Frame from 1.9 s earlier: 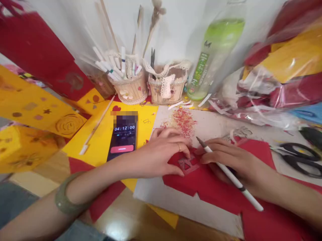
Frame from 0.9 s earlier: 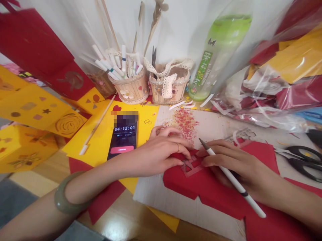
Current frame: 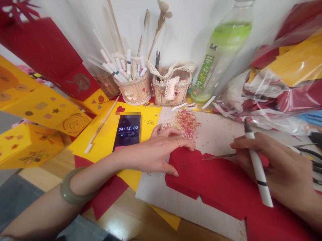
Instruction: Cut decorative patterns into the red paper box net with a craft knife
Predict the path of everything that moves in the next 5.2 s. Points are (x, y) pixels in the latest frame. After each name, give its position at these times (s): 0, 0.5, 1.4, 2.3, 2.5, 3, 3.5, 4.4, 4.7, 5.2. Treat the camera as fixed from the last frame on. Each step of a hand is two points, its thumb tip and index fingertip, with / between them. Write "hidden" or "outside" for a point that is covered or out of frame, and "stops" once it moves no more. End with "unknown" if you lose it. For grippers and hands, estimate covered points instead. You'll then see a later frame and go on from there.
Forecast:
clear plastic stencil ruler: (247, 154) (255, 162) (255, 172) (258, 173) (257, 174) (254, 179) (229, 170) (224, 153) (223, 152) (222, 151)
white pen with black tip and band: (257, 163) (263, 169) (242, 162) (276, 164) (283, 164) (274, 182) (239, 176) (231, 173) stops
left hand: (177, 175)/(192, 152) (178, 172)/(189, 156) (180, 177)/(188, 156) (175, 169)/(186, 150) (176, 170)/(189, 154) (173, 160)/(182, 147) (174, 162)/(190, 151) (184, 170)/(185, 164) (186, 173)/(185, 164) (185, 173)/(184, 163)
right hand: (238, 150)/(234, 149) (241, 150)/(234, 153) (232, 151)/(220, 147) (249, 148)/(232, 141) (254, 173)/(243, 155) (243, 182)/(236, 175) (223, 168)/(206, 171) (209, 166)/(199, 170) (210, 166)/(198, 168) (209, 166)/(197, 167)

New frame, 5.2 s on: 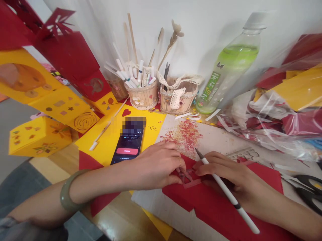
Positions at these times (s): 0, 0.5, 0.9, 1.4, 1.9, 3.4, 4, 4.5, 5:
left hand: (182, 183)/(181, 173) (181, 183)/(181, 174) (182, 182)/(181, 174) (182, 182)/(181, 174) (183, 183)/(180, 174) (182, 182)/(181, 173) (182, 175)/(182, 174) (183, 172)/(179, 177) (181, 201)/(187, 186)

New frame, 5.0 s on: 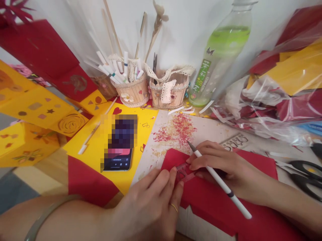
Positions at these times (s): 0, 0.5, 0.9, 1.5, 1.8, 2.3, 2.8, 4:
clear plastic stencil ruler: (213, 157) (213, 155) (213, 154) (212, 154) (212, 154) (211, 154) (210, 155) (276, 155)
white pen with black tip and band: (219, 179) (228, 181) (237, 182) (235, 189) (236, 190) (235, 200) (216, 162) (319, 176)
left hand: (175, 200)/(182, 183) (179, 200)/(184, 182) (178, 200)/(182, 181) (179, 201)/(183, 183) (176, 200)/(183, 182) (177, 201)/(183, 181) (178, 201)/(183, 181) (161, 169)/(168, 159)

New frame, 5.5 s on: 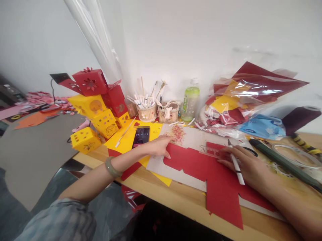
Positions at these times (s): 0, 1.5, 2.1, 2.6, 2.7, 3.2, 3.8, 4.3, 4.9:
red paper box net: (216, 173) (204, 202) (203, 192) (206, 190) (207, 190) (211, 189) (214, 186) (209, 170) (203, 166)
clear plastic stencil ruler: (225, 154) (248, 144) (245, 143) (234, 147) (233, 147) (219, 156) (214, 157) (222, 153) (214, 154)
white pen with black tip and band: (235, 163) (262, 156) (257, 156) (250, 157) (249, 157) (236, 164) (233, 165) (243, 161) (230, 164)
left hand: (173, 157)/(176, 142) (169, 153)/(171, 148) (180, 134)/(178, 130) (197, 191)/(195, 177) (197, 189)/(195, 174) (199, 188)/(198, 171) (204, 200)/(201, 177) (205, 181)/(204, 171) (208, 177)/(202, 168)
right hand: (222, 158)/(221, 153) (246, 146)/(249, 140) (243, 148)/(244, 143) (235, 152)/(237, 145) (234, 153)/(236, 146) (223, 160)/(220, 153) (219, 161)/(215, 155) (226, 157)/(223, 150) (217, 160)/(214, 154)

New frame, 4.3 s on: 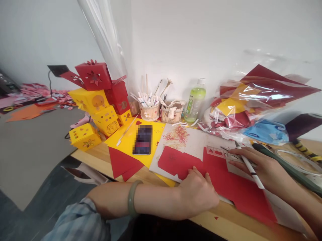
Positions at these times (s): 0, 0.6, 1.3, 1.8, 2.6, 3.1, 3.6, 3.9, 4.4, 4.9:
red paper box net: (212, 173) (206, 169) stops
clear plastic stencil ruler: (227, 156) (219, 157) (216, 160) (216, 160) (217, 161) (215, 161) (201, 159) (201, 161) (207, 160) (209, 162)
white pen with black tip and band: (250, 166) (235, 168) (232, 171) (232, 170) (232, 171) (232, 173) (214, 167) (215, 170) (221, 168) (218, 171)
left hand: (209, 185)/(208, 174) (213, 181)/(206, 171) (213, 184)/(207, 173) (212, 185)/(206, 173) (212, 185)/(206, 174) (202, 188)/(199, 181) (200, 188)/(202, 174) (201, 185)/(198, 176) (188, 170)/(189, 159) (188, 165)/(187, 157)
right hand: (232, 161)/(228, 154) (222, 163)/(218, 157) (219, 165)/(214, 159) (221, 164)/(215, 156) (220, 166)/(216, 159) (219, 167)/(213, 159) (206, 160)/(196, 159) (203, 165)/(196, 161) (207, 163)/(201, 157) (204, 164)/(200, 159)

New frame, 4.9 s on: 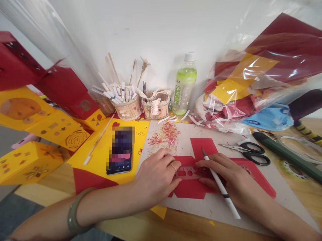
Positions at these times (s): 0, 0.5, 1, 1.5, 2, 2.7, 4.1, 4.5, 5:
white pen with black tip and band: (220, 184) (217, 182) (216, 182) (215, 183) (218, 181) (219, 180) (218, 171) (217, 171) (218, 174)
left hand: (181, 177)/(179, 166) (177, 176)/(178, 164) (174, 166)/(178, 166) (181, 179)/(181, 168) (180, 179)/(180, 168) (180, 179)/(181, 169) (181, 178)/(179, 171) (181, 175)/(181, 175) (180, 174)/(181, 174)
right hand: (201, 175)/(195, 168) (199, 173)/(193, 167) (197, 173)/(192, 167) (198, 173)/(191, 168) (200, 173)/(194, 165) (199, 174)/(194, 167) (190, 167)/(196, 175) stops

